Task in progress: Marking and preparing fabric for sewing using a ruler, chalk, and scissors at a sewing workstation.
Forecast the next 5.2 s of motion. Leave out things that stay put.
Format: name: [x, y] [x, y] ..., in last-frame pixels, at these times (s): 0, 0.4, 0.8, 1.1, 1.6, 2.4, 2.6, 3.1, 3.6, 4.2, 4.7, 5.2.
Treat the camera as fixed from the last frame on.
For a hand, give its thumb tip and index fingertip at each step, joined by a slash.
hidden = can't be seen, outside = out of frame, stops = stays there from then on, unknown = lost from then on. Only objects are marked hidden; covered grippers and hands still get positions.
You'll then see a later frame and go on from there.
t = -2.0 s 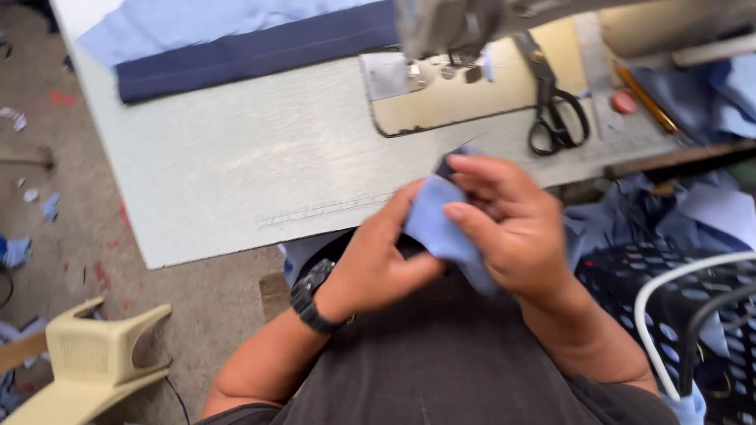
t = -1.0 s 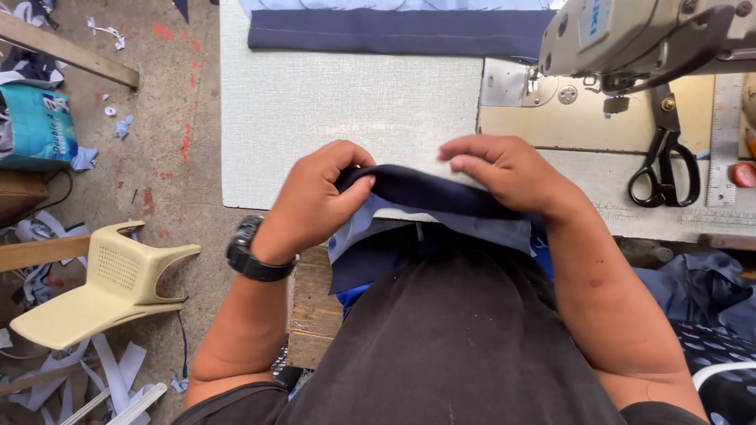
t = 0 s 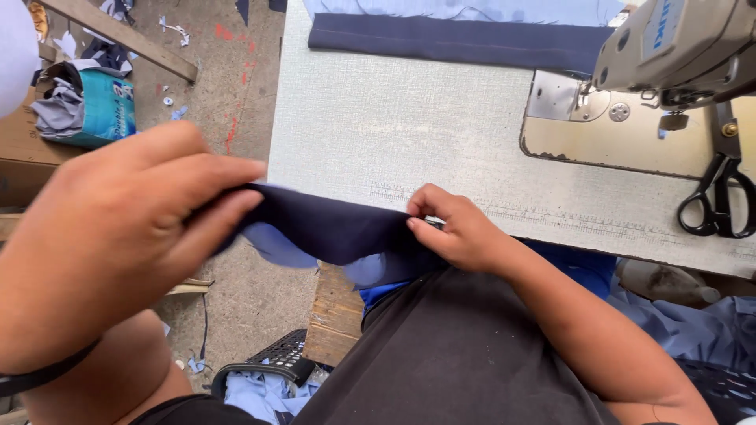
light blue fabric piece with navy band: [337, 234] [407, 184] [435, 177] [444, 168] [392, 183] [393, 107] [409, 84] [406, 93] [424, 97] [438, 101] stops
light blue fabric piece with navy band: [458, 29] [458, 29] [458, 29] [458, 29] [458, 29] outside outside outside outside hidden hidden hidden
steel ruler: outside outside outside outside outside outside outside outside outside outside outside [607, 268]
left hand: [255, 200]/[260, 174] [303, 93]/[307, 92] [451, 158]/[414, 107] [463, 161]/[424, 99] [411, 192]/[398, 138] [399, 104]/[356, 67] [402, 109]/[367, 78] [366, 111]/[333, 78] [386, 119]/[339, 74] [452, 170]/[421, 125] [448, 203]/[421, 146] [586, 315]/[595, 243]
right hand: [414, 224]/[411, 222] [549, 201]/[537, 197] [590, 197]/[587, 192] [603, 200]/[609, 191] [413, 126]/[428, 84] [464, 61]/[494, 24] [418, 155]/[419, 120] [447, 230]/[451, 177] [479, 255]/[490, 199] outside outside [698, 353]/[679, 351]

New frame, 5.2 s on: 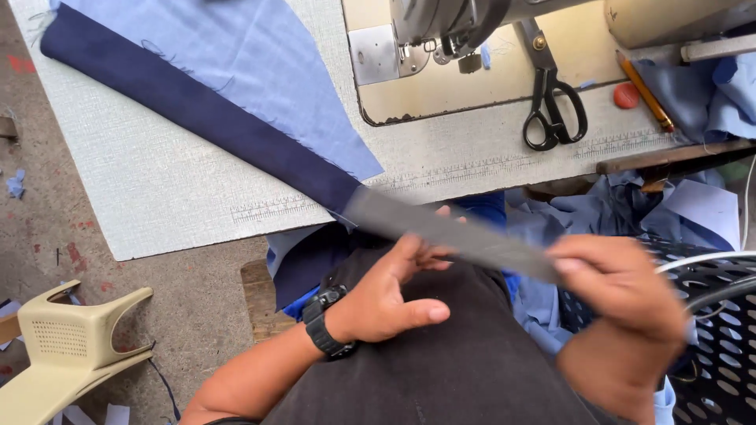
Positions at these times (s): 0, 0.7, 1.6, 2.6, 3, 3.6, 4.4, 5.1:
steel ruler: [455, 236] [237, 265] [221, 274] [209, 282] [206, 283] [203, 286] [214, 240] [181, 249]
round red tailor's chalk: [626, 96] [646, 88] [419, 175] [327, 187] [322, 184] [324, 184] [360, 212] [345, 183]
left hand: [441, 299]/[441, 212] [281, 242]/[278, 240] [275, 241]/[266, 220] [275, 242]/[266, 221] [274, 243]/[268, 221] [275, 245]/[268, 222] [314, 185]/[256, 152] [223, 202]/[200, 187]
right hand: [566, 265]/[555, 267] [647, 115]/[644, 116] [415, 178]/[415, 164] [328, 188]/[323, 184] [326, 190]/[320, 177] [327, 190]/[323, 178] [360, 226]/[350, 216] unknown

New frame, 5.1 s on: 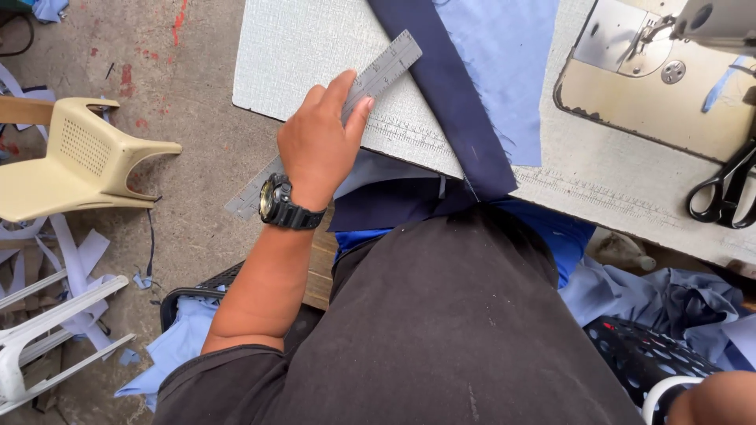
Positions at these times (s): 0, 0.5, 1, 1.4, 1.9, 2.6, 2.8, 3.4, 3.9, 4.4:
light blue fabric piece with navy band: [472, 59] [472, 59] [472, 59] [472, 59] [456, 16] [451, 67] [450, 52] [450, 52] [450, 52] [455, 58]
steel ruler: [325, 126] [325, 136] [322, 135] [320, 136] [354, 75] [313, 135] [309, 138] [306, 140] [304, 125] [341, 101]
round red tailor's chalk: [524, 149] [516, 126] [450, 81] [437, 77] [439, 129] [442, 200] [447, 176] [420, 74] [417, 74] [434, 129]
left hand: [368, 101]/[351, 74] [370, 116]/[358, 88] [371, 116]/[358, 91] [371, 116]/[357, 91] [419, 60]/[376, 5] [362, 112]/[343, 82] [361, 116]/[344, 85] [357, 119]/[339, 89] [352, 98]/[326, 68] [402, 78]/[358, 33]

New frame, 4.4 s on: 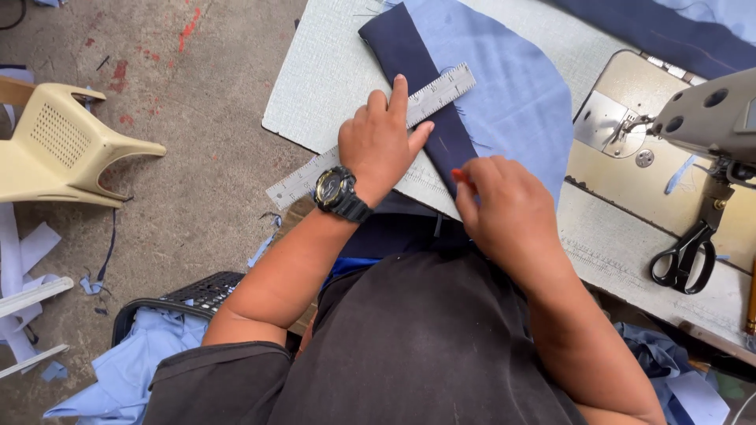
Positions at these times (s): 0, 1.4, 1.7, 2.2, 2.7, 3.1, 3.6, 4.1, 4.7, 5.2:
light blue fabric piece with navy band: [484, 118] [498, 136] [498, 136] [498, 136] [498, 136] [491, 135] [482, 126] [488, 77] [486, 85] [486, 85]
steel ruler: [371, 137] [295, 134] [293, 135] [293, 136] [290, 135] [328, 83] [348, 123] [341, 42] [450, 177] [466, 183]
round red tailor's chalk: [458, 175] [425, 108] [406, 77] [401, 76] [398, 75] [393, 73] [496, 212] [477, 244] hidden hidden
left hand: [430, 126]/[398, 82] [342, 115]/[327, 89] [342, 115]/[327, 90] [341, 116]/[328, 89] [341, 110]/[317, 81] [388, 66]/[335, 23] [414, 116]/[384, 63] [422, 39]/outside [453, 135]/[454, 125] [446, 124]/[431, 85]
right hand: [462, 180]/[466, 184] [431, 117]/[434, 114] [413, 86]/[414, 84] [406, 81]/[407, 84] [403, 79]/[416, 87] [400, 77]/[411, 86] [497, 212]/[501, 211] [481, 247]/[486, 249] [489, 272]/[469, 284] [500, 265]/[495, 283]

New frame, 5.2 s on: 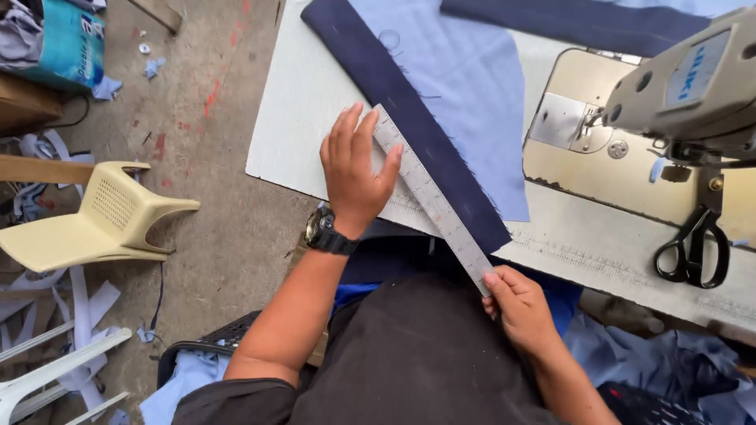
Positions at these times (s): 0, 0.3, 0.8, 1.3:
left hand: [400, 152]/[379, 121] [407, 158]/[387, 126] [414, 159]/[392, 127] [414, 161]/[396, 128]

